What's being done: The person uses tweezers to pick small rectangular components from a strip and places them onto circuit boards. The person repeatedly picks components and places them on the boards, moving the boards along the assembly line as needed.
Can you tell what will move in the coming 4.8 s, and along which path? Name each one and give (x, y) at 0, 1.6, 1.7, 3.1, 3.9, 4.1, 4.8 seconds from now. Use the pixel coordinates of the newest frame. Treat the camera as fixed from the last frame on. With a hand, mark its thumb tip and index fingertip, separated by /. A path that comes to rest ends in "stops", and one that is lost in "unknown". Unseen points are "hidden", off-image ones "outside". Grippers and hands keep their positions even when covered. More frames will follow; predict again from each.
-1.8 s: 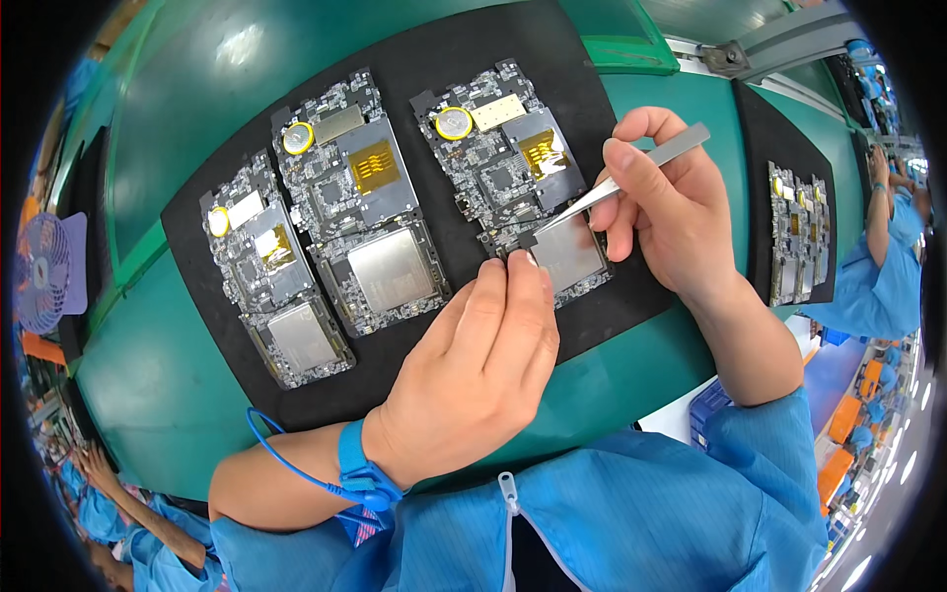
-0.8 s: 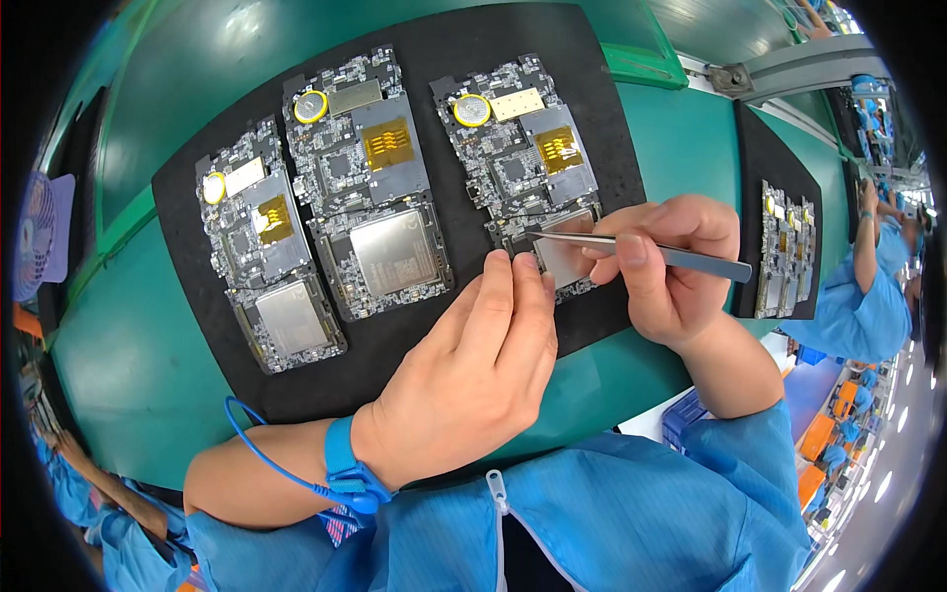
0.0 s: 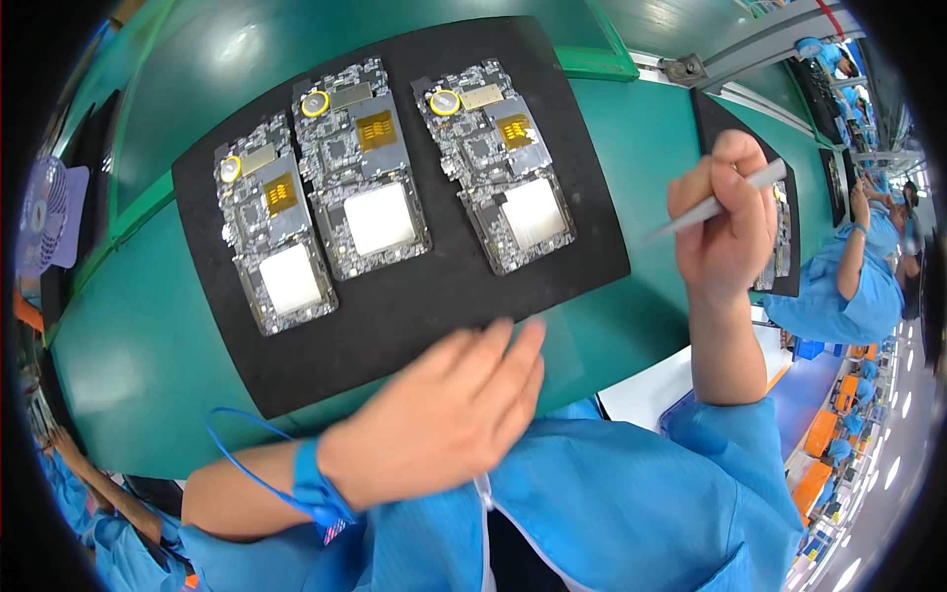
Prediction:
metal tweezers: (716, 203) (640, 28) (636, 34) (608, 303) (633, 415) (625, 427) (576, 463)
black foam mat: (400, 215) (400, 215) (400, 215) (400, 215) (400, 215) (402, 191) (407, 183)
circuit board with coin cell: (494, 166) (494, 166) (494, 166) (494, 166) (494, 166) (494, 166) (514, 129)
circuit board with coin cell: (360, 169) (360, 169) (360, 169) (360, 169) (360, 169) (360, 169) (361, 127)
circuit board with coin cell: (272, 225) (272, 225) (272, 225) (272, 225) (272, 225) (272, 225) (264, 187)
sheet of black adhesive strips: hidden hidden hidden hidden (532, 422) (561, 404) (547, 296)
left hand: (501, 411)/(528, 358) outside outside (106, 181)/(95, 208) (407, 497)/(428, 478) (386, 380)/(413, 336) (378, 364)/(393, 333)
right hand: (725, 165)/(713, 145) outside outside (600, 293)/(568, 281) (597, 393)/(594, 392) (614, 392)/(611, 387) (575, 321)/(550, 285)

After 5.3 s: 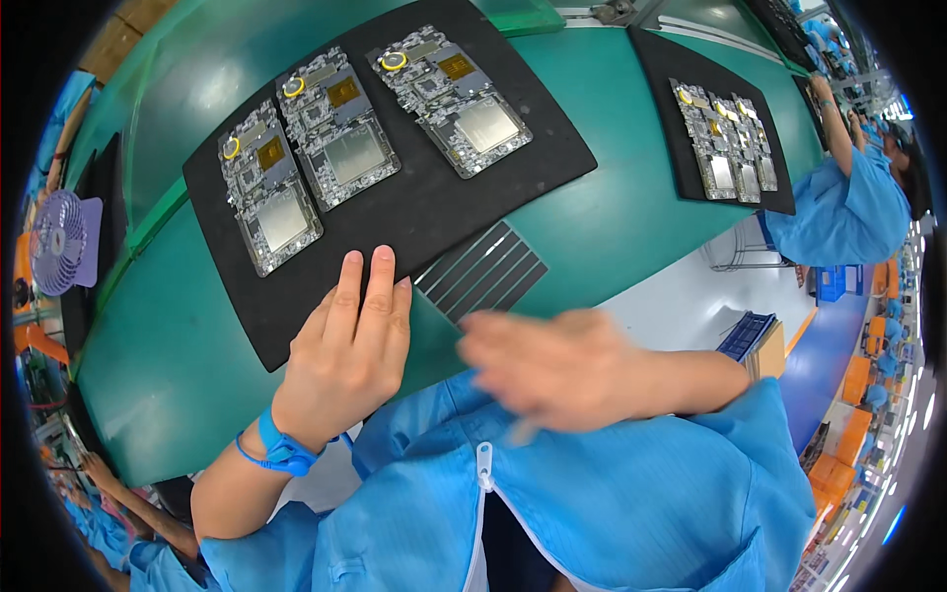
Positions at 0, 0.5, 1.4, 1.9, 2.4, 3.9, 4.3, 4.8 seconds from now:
metal tweezers: (525, 426) (557, 365) (602, 261) (602, 261) (599, 265) (406, 91) (402, 97) (409, 94)
left hand: (377, 318)/(393, 281) (463, 370)/(470, 315) (504, 372)/(509, 320) (503, 369)/(508, 320) (502, 369)/(504, 324) (392, 267)/(367, 198) (389, 259)/(366, 202) (387, 260)/(368, 200)
right hand: (495, 358)/(478, 313) (571, 351)/(552, 313) (576, 260)/(586, 253) (576, 261)/(588, 247) (571, 268)/(583, 251) (382, 81)/(399, 74) (383, 87)/(400, 78) (386, 89)/(402, 82)

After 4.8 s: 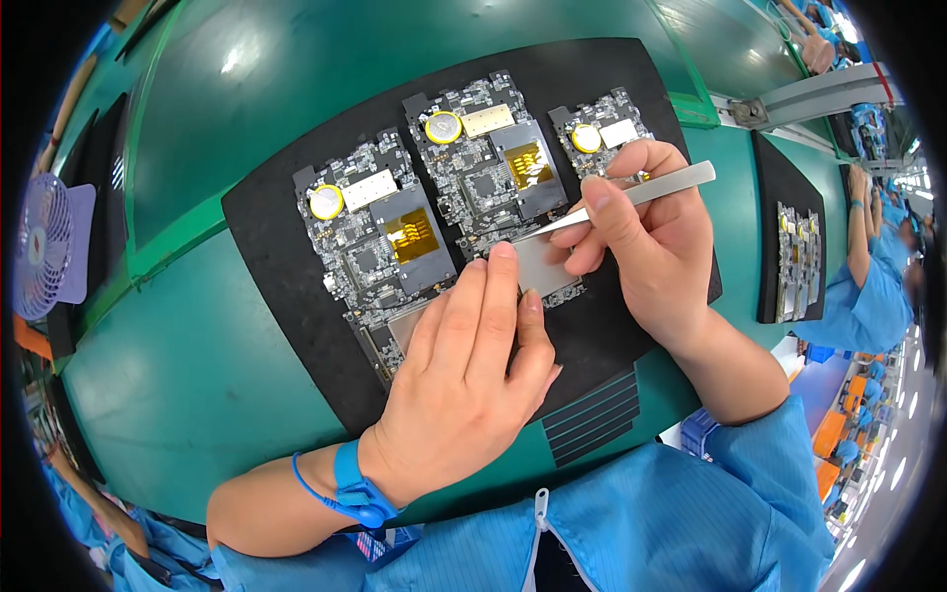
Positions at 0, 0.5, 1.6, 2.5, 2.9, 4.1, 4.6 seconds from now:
metal tweezers: (621, 200) (623, 207) (623, 244) (697, 398) (693, 421) (508, 272) (520, 279)
small black adhesive piece: hidden hidden hidden hidden (617, 426) (397, 319) (424, 316)
left hand: (525, 368)/(528, 305) (525, 371)/(526, 307) (523, 376)/(524, 305) (550, 471)/(575, 444) (560, 468)/(593, 435) (447, 413)/(427, 360) (458, 410)/(437, 358)
right hand: (598, 180)/(607, 170) (602, 191)/(615, 173) (586, 233)/(610, 211) (693, 390)/(707, 372) (676, 417)/(695, 406) (482, 260)/(505, 236) (502, 257)/(526, 241)

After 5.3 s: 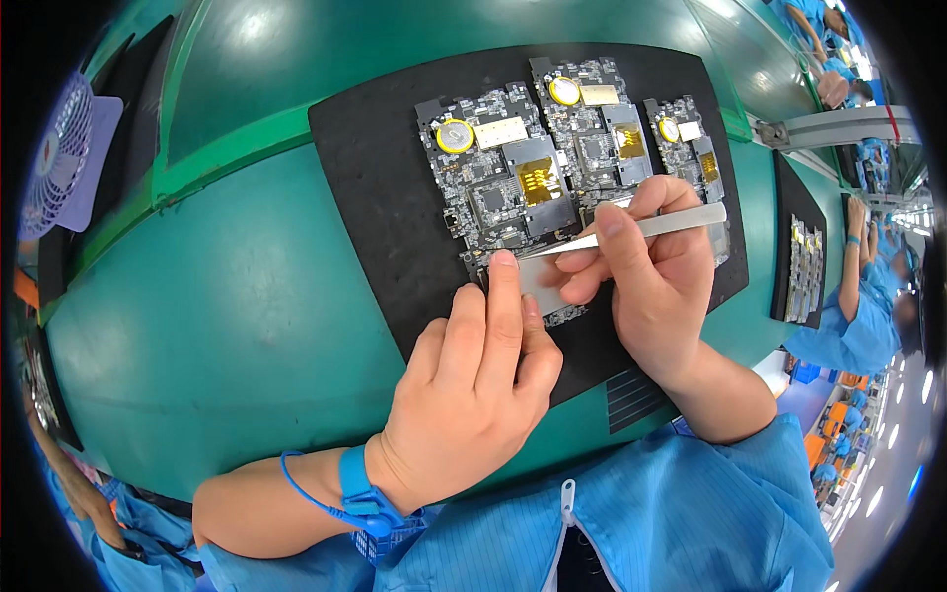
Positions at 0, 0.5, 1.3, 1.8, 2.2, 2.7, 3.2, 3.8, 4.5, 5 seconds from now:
metal tweezers: (624, 232) (649, 281) (650, 282) (806, 268) (758, 210) (781, 250) (796, 278) (779, 269) (775, 344) (723, 379)
black foam mat: (540, 215) (540, 215) (540, 215) (540, 215) (575, 200) (799, 270) (820, 268) (819, 256) (845, 270) (845, 270)
circuit board with coin cell: (688, 166) (688, 166) (688, 166) (688, 166) (700, 196) (832, 283) (837, 288) (836, 274) hidden hidden
circuit board with coin cell: (599, 148) (599, 148) (599, 148) (599, 148) (624, 174) (828, 265) (838, 271) (834, 264) hidden hidden
circuit board with coin cell: (500, 200) (500, 200) (500, 200) (500, 200) (517, 203) (821, 272) (837, 264) (829, 262) hidden hidden
sheet of black adhesive strips: (633, 397) (633, 397) (633, 397) (633, 397) (633, 397) (633, 397) (646, 280) (633, 281) stops
black foam mat: (800, 249) (800, 249) (800, 249) (800, 249) (800, 249) (800, 249) (800, 249) (781, 221) (827, 254) (827, 254)
left hand: (519, 364)/(518, 313) (521, 370)/(520, 314) (523, 365)/(528, 309) (420, 351)/(396, 277) (357, 265)/(349, 283) (814, 283)/(804, 274) (676, 401)/(698, 369) (581, 431)/(606, 391) (622, 425)/(652, 405) (626, 418)/(647, 396)
right hand: (609, 214)/(627, 204) (613, 261)/(626, 270) (625, 268)/(656, 252) (802, 242)/(786, 228) (743, 234)/(729, 221) (833, 312)/(833, 306) (802, 277)/(816, 264) (777, 266)/(793, 245) (819, 318)/(765, 341) (720, 371)/(715, 373)

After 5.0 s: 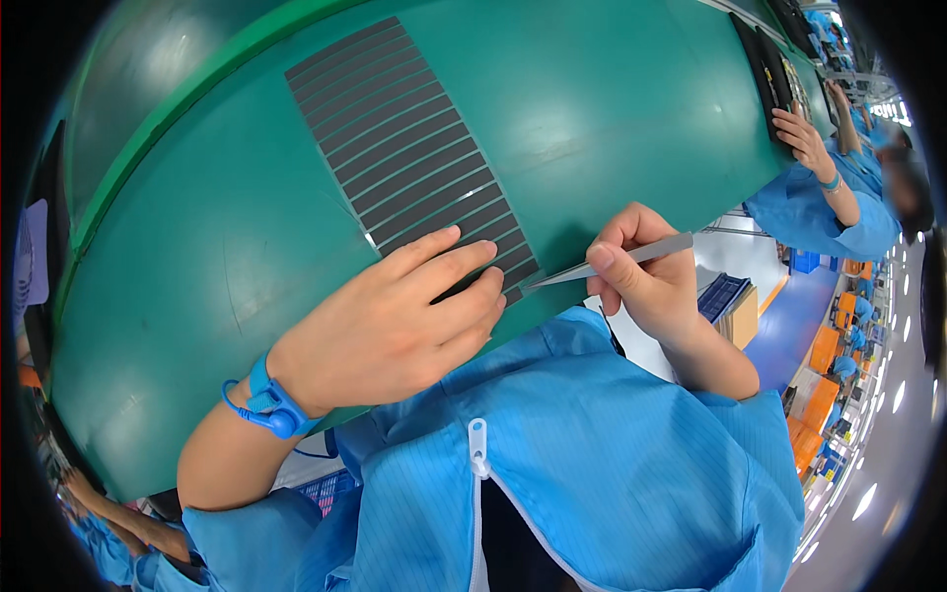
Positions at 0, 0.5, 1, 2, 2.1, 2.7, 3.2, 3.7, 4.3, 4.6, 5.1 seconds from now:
metal tweezers: (614, 262) (613, 253) (608, 253) outside outside outside outside outside outside outside outside
small black adhesive piece: (513, 296) (513, 296) (514, 294) outside outside (412, 24) hidden hidden hidden hidden hidden
left hand: (472, 336)/(490, 303) (476, 335)/(490, 301) (474, 334)/(489, 302) (467, 310)/(495, 262) (453, 284)/(479, 226) (408, 238)/(408, 160) (411, 223)/(408, 157) (390, 174)/(381, 112) (397, 184)/(397, 129) (392, 191)/(394, 134) (371, 188)/(369, 120)
right hand: (597, 251)/(605, 257) (592, 247)/(604, 252) (599, 248)/(608, 231) outside outside outside outside outside outside outside outside

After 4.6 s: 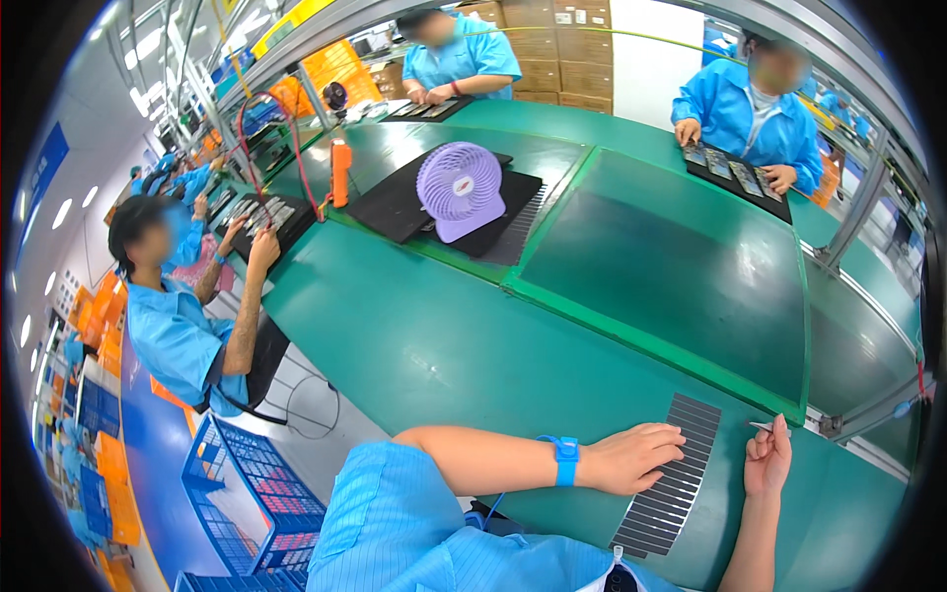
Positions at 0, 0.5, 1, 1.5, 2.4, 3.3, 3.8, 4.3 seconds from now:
metal tweezers: (767, 428) (794, 423) (814, 426) (824, 427) (816, 424) (761, 415) (755, 422) (754, 420)
black foam mat: (737, 181) (737, 181) (737, 181) (737, 181) (700, 330) (661, 406) stops
circuit board with coin cell: hidden (785, 202) (785, 202) (785, 202) (758, 332) (716, 407) stops
circuit board with coin cell: hidden (771, 197) (771, 197) (771, 197) (734, 341) (667, 405) stops
circuit board with coin cell: hidden (756, 188) (756, 188) (756, 188) (706, 327) (625, 384) stops
circuit board with coin cell: hidden (739, 176) (739, 176) (739, 176) (665, 318) (583, 371) stops
small black adhesive piece: hidden hidden (796, 405) (796, 405) (796, 404) (711, 429) (705, 433) (705, 434)
left hand: (656, 473)/(680, 454) (655, 466)/(682, 443) (651, 439)/(675, 413) (655, 336)/(669, 311) (632, 374)/(651, 359) (688, 476)/(709, 458) (689, 472)/(703, 454) (690, 469)/(702, 454)
right hand: (784, 419)/(778, 424) (806, 416)/(802, 423) (829, 420)/(822, 430) (839, 423)/(832, 433) (833, 420)/(825, 432) (764, 401)/(767, 406) (757, 407)/(760, 413) (757, 405)/(760, 415)

